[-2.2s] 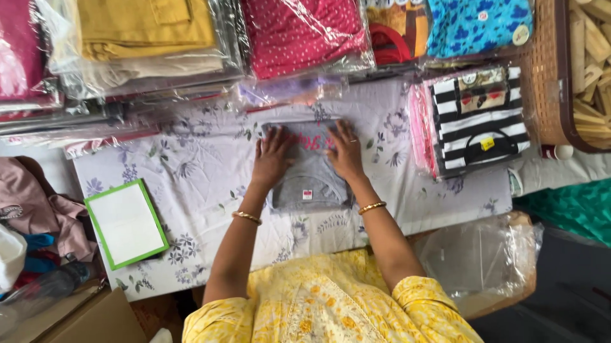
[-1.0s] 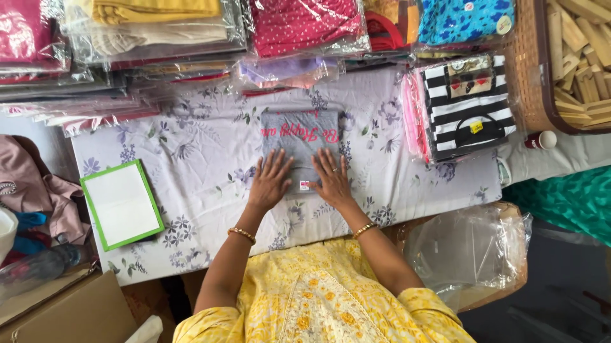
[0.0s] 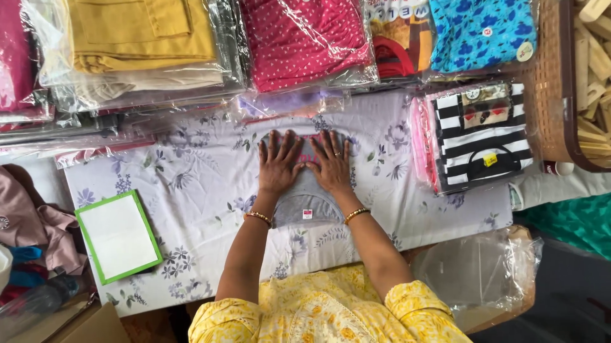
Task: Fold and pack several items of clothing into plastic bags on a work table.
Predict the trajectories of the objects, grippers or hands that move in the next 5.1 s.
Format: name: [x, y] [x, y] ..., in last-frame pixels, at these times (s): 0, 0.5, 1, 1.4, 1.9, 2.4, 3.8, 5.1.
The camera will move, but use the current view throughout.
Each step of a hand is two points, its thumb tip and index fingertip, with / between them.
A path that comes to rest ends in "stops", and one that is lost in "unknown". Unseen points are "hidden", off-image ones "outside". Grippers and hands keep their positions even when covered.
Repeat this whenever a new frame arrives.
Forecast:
clear plastic bag: hidden hidden hidden hidden hidden [474, 279] [304, 201] [256, 203]
left hand: [305, 163]/[300, 138] [294, 218]/[291, 191] [219, 267]/[196, 254] [150, 278]/[118, 283] [188, 244]/[161, 244] [244, 247]/[227, 232] [310, 224]/[288, 198] [236, 208]/[214, 190]
right hand: [305, 163]/[311, 138] [323, 207]/[326, 182] [342, 238]/[349, 215] [352, 238]/[360, 214] [424, 264]/[460, 260] [410, 256]/[439, 246] [325, 174]/[329, 149] [327, 195]/[337, 185]

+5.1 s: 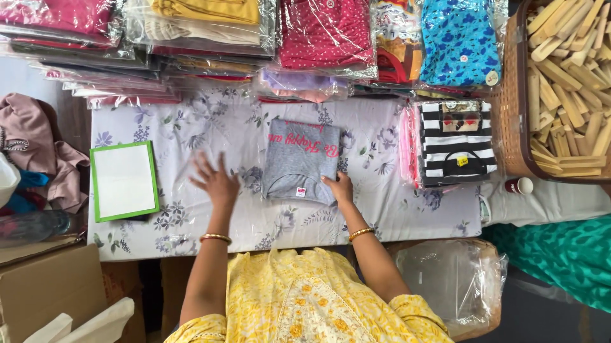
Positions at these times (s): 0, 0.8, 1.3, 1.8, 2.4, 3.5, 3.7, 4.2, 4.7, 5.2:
gray T-shirt with pink lettering: [303, 162] [317, 168] [322, 163] [346, 166] [331, 171] [274, 190] [273, 187] [271, 179] [271, 173] [272, 179]
clear plastic bag: [256, 176] [261, 174] [261, 174] [252, 170] [247, 162] [239, 156] [247, 161] [258, 146] [264, 154] [268, 161]
left hand: [238, 174]/[222, 153] [300, 189]/[279, 173] [304, 194]/[306, 173] [242, 201]/[229, 174] [263, 189]/[258, 174] [261, 176]/[267, 168] [261, 182]/[271, 162] [282, 187]/[298, 164] [300, 192]/[310, 169] [307, 225]/[319, 207]
right hand: [322, 179]/[332, 173] [339, 179]/[341, 170] [326, 179]/[326, 165] [352, 181]/[354, 161] [345, 186]/[345, 165] [309, 198]/[295, 184] [309, 200]/[292, 185] [298, 191]/[291, 180] [291, 189]/[293, 178] [308, 188]/[300, 172]

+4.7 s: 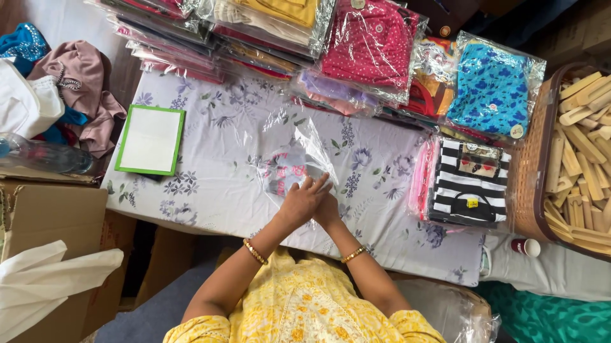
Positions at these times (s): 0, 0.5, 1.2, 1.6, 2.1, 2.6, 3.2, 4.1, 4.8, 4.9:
gray T-shirt with pink lettering: [291, 176] [291, 182] [299, 187] [300, 187] [298, 184] [299, 185] [307, 186] [300, 182] stops
clear plastic bag: [289, 158] [290, 166] [298, 175] [301, 177] [296, 168] [297, 171] [303, 180] [295, 180] stops
left hand: [314, 200]/[330, 181] [313, 233]/[329, 218] [312, 246]/[321, 225] [306, 246]/[314, 222] [301, 237]/[300, 205] [290, 243]/[300, 231] [285, 195]/[256, 170] [286, 227]/[290, 217] [316, 222]/[321, 214] [316, 221]/[318, 216]
right hand: [305, 198]/[308, 188] [321, 201]/[317, 183] [331, 206]/[333, 189] [327, 221]/[324, 206] [307, 223]/[302, 198] [323, 219]/[318, 210] [343, 196]/[350, 195] [340, 195]/[345, 188] [327, 216]/[325, 206] [324, 214]/[323, 203]

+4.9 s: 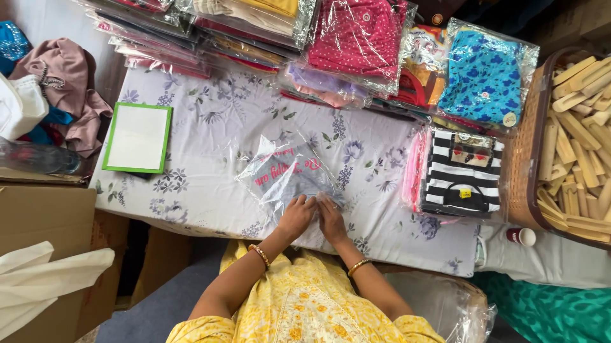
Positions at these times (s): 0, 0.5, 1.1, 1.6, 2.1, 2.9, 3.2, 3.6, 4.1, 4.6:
gray T-shirt with pink lettering: [291, 179] [294, 178] [282, 167] [271, 154] [269, 152] [274, 155] [271, 157] [266, 163] stops
clear plastic bag: [290, 178] [292, 178] [282, 167] [276, 159] [275, 160] [278, 160] [277, 166] [276, 167] [275, 172] [275, 173]
left hand: [312, 216]/[314, 210] [310, 220]/[322, 201] [313, 218]/[327, 197] [250, 169]/[245, 155] [210, 145]/[213, 150] [264, 174]/[253, 146] [276, 202]/[273, 174] [276, 212]/[277, 200] [306, 234]/[306, 214] [298, 220]/[296, 214]
right hand: [320, 209]/[318, 198] [278, 202]/[277, 175] [261, 189]/[258, 166] [258, 178]/[257, 154] [257, 173]/[254, 148] [298, 188]/[296, 165] [330, 214]/[330, 195] [344, 199]/[352, 187] [329, 207]/[339, 197] [320, 221]/[315, 219]

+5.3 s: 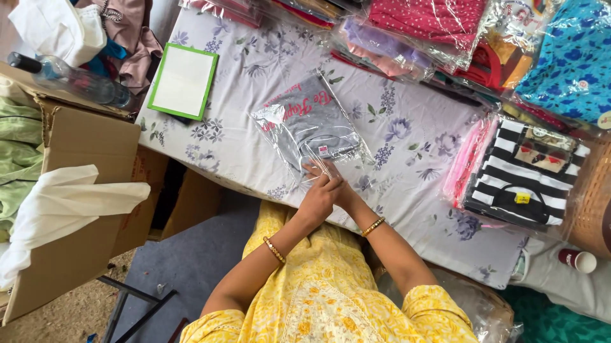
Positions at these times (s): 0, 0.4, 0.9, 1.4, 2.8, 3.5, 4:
gray T-shirt with pink lettering: [307, 126] [306, 127] [306, 122] [325, 113] [316, 99] [311, 117] [314, 117]
clear plastic bag: [310, 131] [309, 130] [314, 128] [333, 123] [316, 100] [309, 115] [313, 115]
left hand: [331, 198]/[345, 181] [329, 199]/[344, 181] [317, 173]/[315, 153] [308, 170]/[305, 153] [277, 138]/[273, 139] [277, 140]/[269, 133] [283, 142]/[274, 139]
right hand: [313, 188]/[306, 180] [313, 187]/[309, 174] [340, 151]/[344, 127] [408, 166]/[403, 158] [366, 133]/[370, 128] [351, 124]/[352, 126] [348, 127]/[357, 127]

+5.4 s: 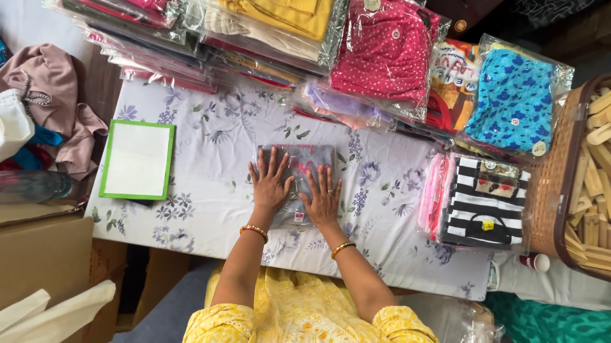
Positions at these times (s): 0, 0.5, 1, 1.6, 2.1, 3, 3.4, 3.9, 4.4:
gray T-shirt with pink lettering: [295, 184] [295, 184] [296, 186] [292, 189] [293, 192] [307, 204] [347, 205] [495, 224] [513, 223]
clear plastic bag: [295, 184] [296, 185] [296, 188] [293, 192] [293, 194] [308, 206] [350, 205] [502, 224] [521, 224]
left hand: [293, 176]/[286, 153] [294, 177]/[288, 154] [289, 191]/[282, 169] [265, 221]/[244, 204] [257, 211]/[252, 209] [270, 222]/[267, 211] [311, 230]/[313, 215] [443, 231]/[451, 218] [468, 232]/[466, 197]
right hand: [298, 194]/[308, 171] [299, 193]/[308, 171] [300, 196]/[309, 172] [325, 211]/[337, 197] [332, 214]/[340, 207] [340, 224]/[346, 213] [388, 236]/[394, 227] [536, 267]/[550, 263] [549, 251]/[574, 247]

